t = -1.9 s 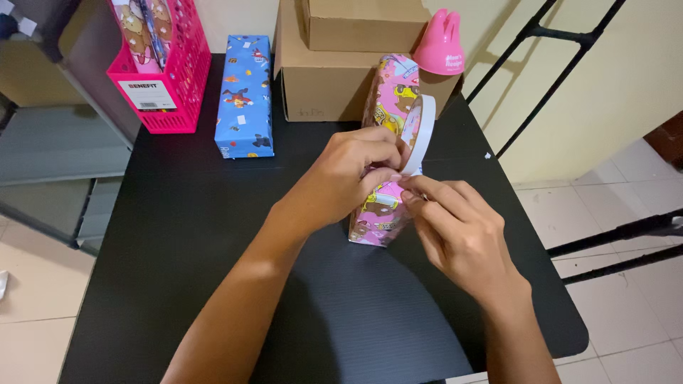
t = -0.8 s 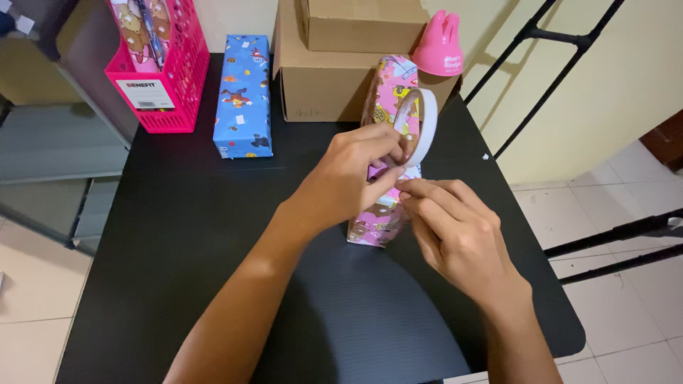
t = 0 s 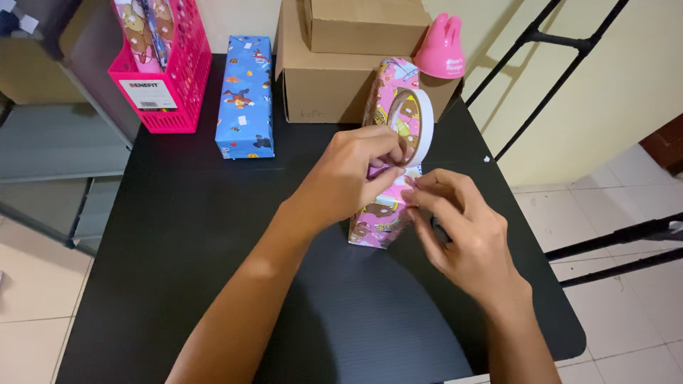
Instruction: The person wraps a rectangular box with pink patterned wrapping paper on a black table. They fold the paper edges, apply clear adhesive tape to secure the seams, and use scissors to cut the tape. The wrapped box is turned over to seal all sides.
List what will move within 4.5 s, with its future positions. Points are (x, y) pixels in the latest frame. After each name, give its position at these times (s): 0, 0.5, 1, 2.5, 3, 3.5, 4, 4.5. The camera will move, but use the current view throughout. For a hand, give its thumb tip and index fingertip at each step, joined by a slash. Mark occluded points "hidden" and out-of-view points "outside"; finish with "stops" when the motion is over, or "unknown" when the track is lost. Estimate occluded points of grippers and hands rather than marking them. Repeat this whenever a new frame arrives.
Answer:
right hand: (410, 208)/(412, 191) (405, 211)/(413, 178) (402, 211)/(409, 183) (402, 214)/(403, 179) (401, 217)/(404, 182) (397, 225)/(409, 185) (398, 220)/(411, 179) (396, 228)/(403, 187)

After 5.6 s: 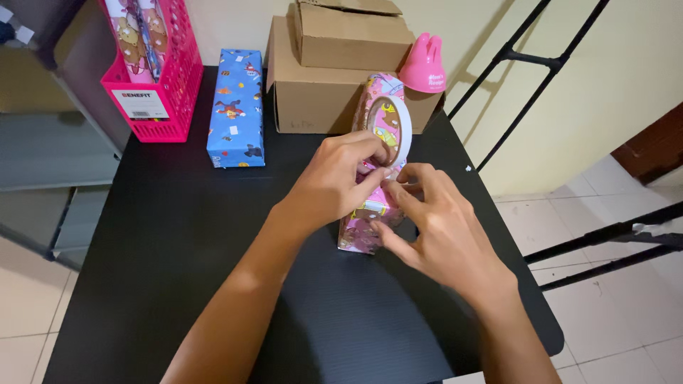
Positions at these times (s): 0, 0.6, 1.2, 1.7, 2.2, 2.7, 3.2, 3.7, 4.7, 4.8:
black-handled scissors: (418, 230) (418, 230) (418, 230) (418, 230) (418, 230) (430, 222) (432, 220) (466, 199) (447, 181) (445, 180)
right hand: (381, 226)/(391, 185) (384, 229)/(394, 185) (382, 233)/(390, 196) (395, 235)/(398, 196) (439, 231)/(438, 214) (431, 244)/(440, 217) (440, 242)/(435, 213) (477, 222)/(460, 195) (443, 206)/(414, 171) (445, 203)/(413, 172)

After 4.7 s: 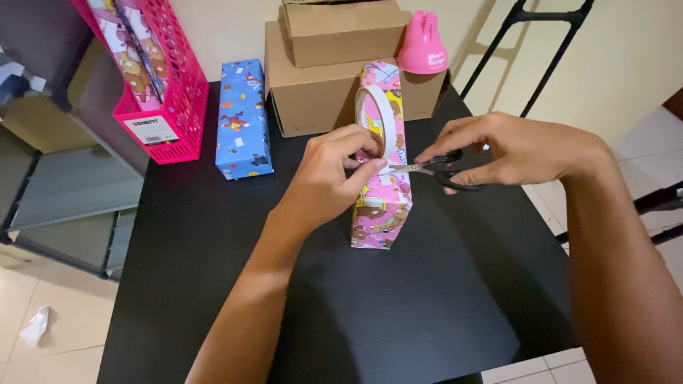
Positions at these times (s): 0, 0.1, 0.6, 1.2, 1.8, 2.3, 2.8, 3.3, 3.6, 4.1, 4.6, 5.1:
box wrapped in pink patterned paper: (384, 160) (384, 160) (384, 160) (384, 160) (384, 160) (384, 160) (384, 162) (380, 163) (378, 159) (376, 158) (376, 158) (356, 138)
white tape roll: (375, 123) (375, 122) (376, 124) (373, 118) (376, 118) (374, 121) (367, 122) (364, 120) (335, 128) (275, 178) (264, 195) (253, 212)
black-handled scissors: (432, 170) (431, 169) (429, 167) (438, 155) (444, 206) (446, 224) stops
left hand: (382, 163)/(375, 155) (382, 162)/(376, 155) (383, 162)/(376, 156) (380, 154)/(371, 152) (379, 152)/(370, 150) (379, 153)/(372, 152) (377, 152)/(371, 151) (372, 153)/(366, 151) (347, 140)/(349, 139) (294, 188)/(288, 187) (301, 209)/(300, 197) (333, 191)/(332, 151)
right hand: (445, 193)/(411, 160) (446, 190)/(410, 161) (441, 187)/(406, 163) (457, 174)/(428, 141) (458, 219)/(455, 206) (408, 172)/(417, 133) (383, 172)/(388, 145) (382, 166)/(387, 145) (400, 144)/(382, 132) (420, 142)/(405, 123) (409, 149)/(402, 130) (381, 166)/(381, 127)

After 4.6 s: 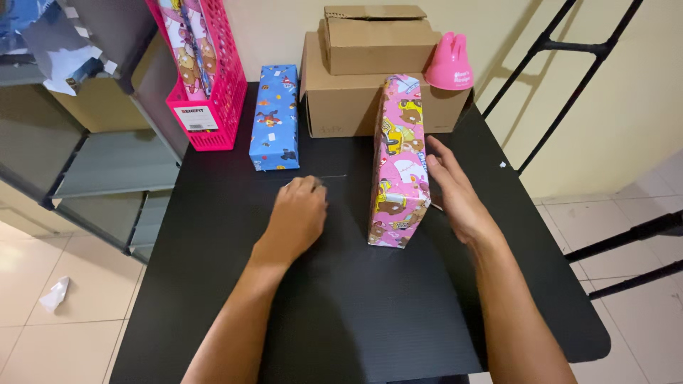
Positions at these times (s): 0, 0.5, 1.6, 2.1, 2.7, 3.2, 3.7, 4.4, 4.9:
box wrapped in pink patterned paper: (400, 162) (383, 142) (387, 151) (362, 149) (384, 151) (384, 176) (386, 168) (386, 178) (368, 193)
white tape roll: (296, 184) (281, 201) stops
left hand: (324, 204)/(324, 193) (359, 187)/(360, 151) (353, 195)/(337, 153) (343, 184)/(316, 142) (368, 202)/(357, 171) (355, 190)/(317, 144) (365, 201)/(325, 140) (342, 195)/(347, 155) (358, 216)/(313, 133)
right hand: (431, 156)/(425, 139) (405, 168)/(407, 133) (388, 183)/(441, 117) (374, 192)/(430, 121) (395, 184)/(454, 149) (381, 192)/(445, 125) (396, 184)/(452, 131) (406, 182)/(442, 122) (404, 189)/(395, 175)

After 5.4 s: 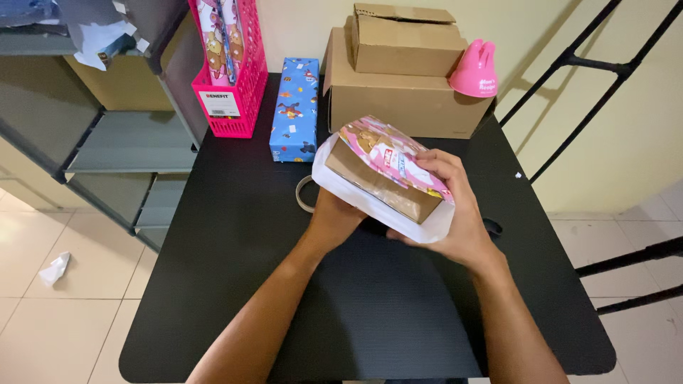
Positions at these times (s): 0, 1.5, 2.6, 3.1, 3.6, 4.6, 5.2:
box wrapped in pink patterned paper: (385, 178) (404, 178) stops
left hand: (377, 201)/(361, 165) (367, 225)/(380, 182) (373, 215)/(378, 196) (365, 199)/(377, 189) (365, 206)/(376, 184) (390, 208)/(394, 200) (410, 206)/(407, 198)
right hand: (389, 237)/(418, 163) (403, 257)/(403, 175) (399, 217)/(391, 200) (405, 211)/(402, 201) (402, 210)/(400, 201) (406, 216)/(407, 207) (413, 212)/(422, 199)

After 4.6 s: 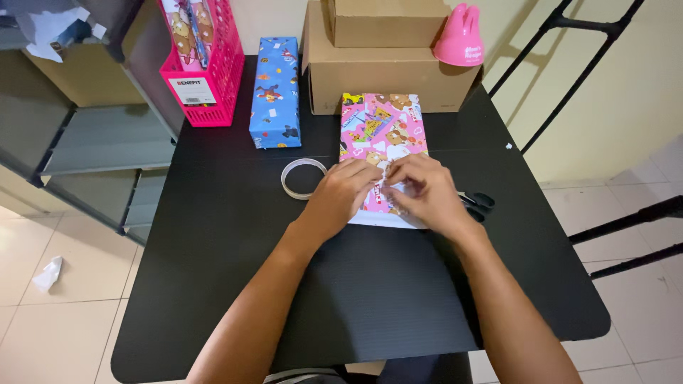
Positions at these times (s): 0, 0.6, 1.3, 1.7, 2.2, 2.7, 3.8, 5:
left hand: (375, 187)/(378, 178) (394, 183)/(391, 175) (394, 189)/(403, 176) (398, 190)/(406, 177) (401, 188)/(410, 171) (403, 187)/(410, 174) (399, 185)/(408, 169) (397, 189)/(415, 162)
right hand: (391, 194)/(392, 184) (399, 189)/(407, 175) (402, 195)/(424, 172) (414, 218)/(434, 172) (417, 215)/(446, 204) (430, 218)/(448, 217) (425, 193)/(438, 192) (425, 185)/(423, 178)

